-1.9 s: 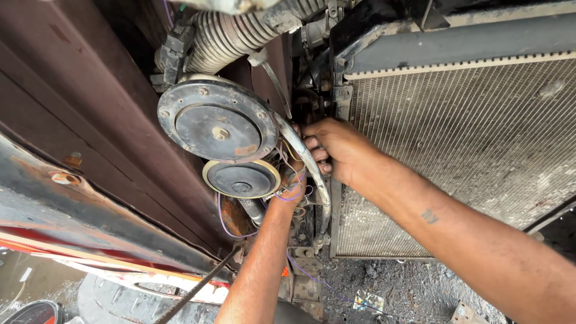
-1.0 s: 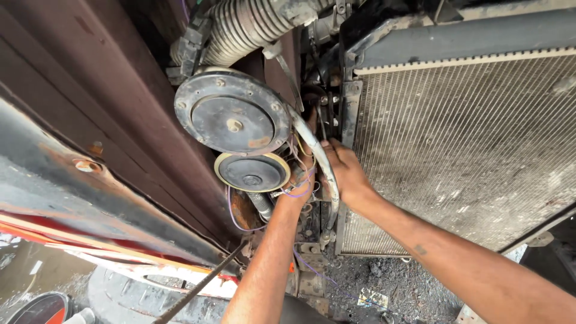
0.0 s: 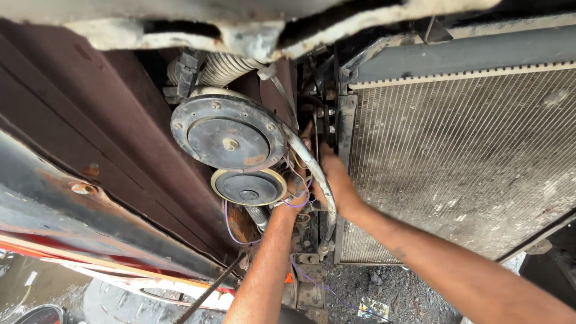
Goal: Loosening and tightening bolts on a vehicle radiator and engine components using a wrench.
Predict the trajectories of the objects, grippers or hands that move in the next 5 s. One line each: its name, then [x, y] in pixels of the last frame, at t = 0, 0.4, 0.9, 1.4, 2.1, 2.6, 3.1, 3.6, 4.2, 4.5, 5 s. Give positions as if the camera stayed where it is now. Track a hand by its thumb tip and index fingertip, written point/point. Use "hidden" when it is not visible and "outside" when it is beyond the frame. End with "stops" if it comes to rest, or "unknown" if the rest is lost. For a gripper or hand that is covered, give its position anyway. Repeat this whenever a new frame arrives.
steel open-end wrench: [317, 142] [321, 141] [327, 135] [319, 137] [322, 139] [322, 141] [322, 144] [317, 147] [322, 136] [327, 134] [331, 143]
left hand: [308, 148]/[309, 125] [317, 146]/[313, 120] [311, 152]/[326, 154] [313, 151]/[317, 136] [308, 146]/[313, 126] [312, 156]/[305, 136] [305, 153]/[305, 137] [310, 148]/[307, 124] [312, 153]/[312, 130] [315, 162]/[309, 139] [310, 178]/[306, 157]
right hand: [318, 164]/[316, 160] [321, 165]/[315, 165] [325, 125]/[323, 132] [319, 168]/[312, 159] [321, 148]/[312, 162] [317, 129]/[315, 136] [312, 131]/[312, 133] [309, 158]/[309, 157] [326, 139]/[316, 152] [326, 142]/[317, 155] [323, 128]/[322, 135]

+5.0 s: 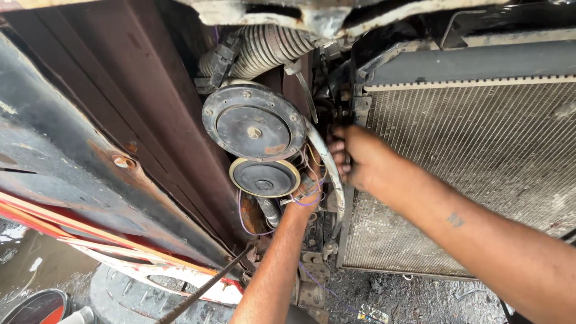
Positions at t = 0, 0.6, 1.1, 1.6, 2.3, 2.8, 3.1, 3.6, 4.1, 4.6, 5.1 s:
steel open-end wrench: [344, 146] [341, 142] [338, 138] [335, 134] [331, 125] [334, 127] [338, 136] [337, 135] [337, 134] [339, 133] [339, 139]
left hand: [320, 180]/[316, 160] [305, 234]/[302, 213] [300, 233]/[301, 213] [318, 161]/[320, 148] [317, 155]/[326, 142] [325, 159]/[333, 146] [329, 155]/[335, 143] [340, 144]/[344, 138] unknown
right hand: [336, 131]/[336, 138] [326, 124]/[330, 127] [327, 127]/[320, 133] [327, 150]/[325, 157] [319, 144]/[320, 157] [322, 146]/[326, 161] [333, 164]/[337, 167] [331, 159]/[331, 165] [334, 160]/[332, 163] [335, 161]/[334, 166] [335, 162]/[339, 171]

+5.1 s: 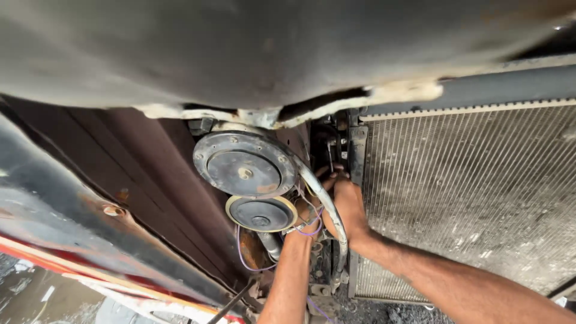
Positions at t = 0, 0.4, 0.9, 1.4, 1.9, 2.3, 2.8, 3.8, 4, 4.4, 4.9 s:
steel open-end wrench: [330, 163] [335, 160] [338, 161] [335, 160] [336, 165] [325, 172] [325, 163] [336, 181] [345, 166] [357, 190] [336, 133]
right hand: [326, 185]/[331, 194] [330, 183]/[336, 190] [334, 181]/[335, 187] [333, 184]/[332, 193] [329, 185]/[325, 195] [328, 179]/[314, 194] [322, 174]/[320, 173] [340, 193]/[335, 192] [358, 190]/[354, 184] [364, 195]/[368, 187] [337, 126]/[343, 114]

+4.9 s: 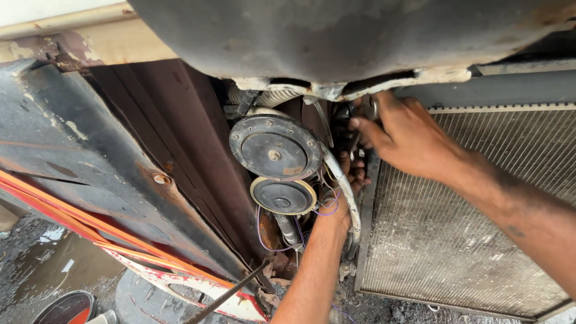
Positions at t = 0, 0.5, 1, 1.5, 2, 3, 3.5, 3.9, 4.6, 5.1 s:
steel open-end wrench: [362, 131] [342, 121] [345, 120] [347, 119] [352, 135] hidden hidden hidden hidden hidden
left hand: [345, 156]/[353, 157] [352, 158]/[335, 139] [358, 156]/[341, 135] [361, 158]/[347, 139] [360, 163]/[353, 160] [346, 172]/[342, 154] [345, 144]/[336, 127] [346, 126]/[342, 109] [339, 138]/[344, 131] [345, 139]/[346, 134]
right hand: [363, 123]/[369, 112] [354, 99]/[351, 102] [339, 115]/[340, 105] [342, 135]/[348, 112] [337, 158]/[349, 132] [330, 131]/[320, 133] [349, 126]/[337, 131] [362, 117]/[347, 145] [352, 128]/[336, 151] [354, 129]/[342, 157]

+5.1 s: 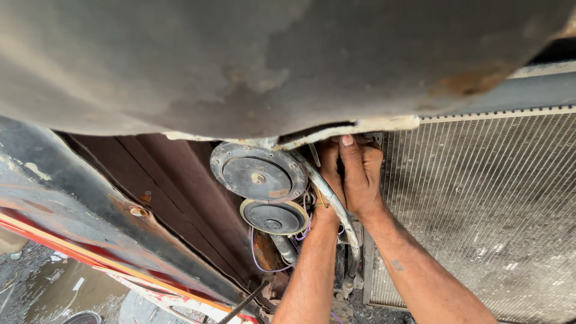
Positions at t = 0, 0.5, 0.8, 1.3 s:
left hand: [342, 147]/[343, 141] [340, 146]/[345, 147] [340, 144]/[344, 141] [306, 130]/[332, 110]
right hand: [348, 140]/[337, 169] [350, 143]/[339, 171] [350, 142]/[338, 169] [324, 135]/[326, 163]

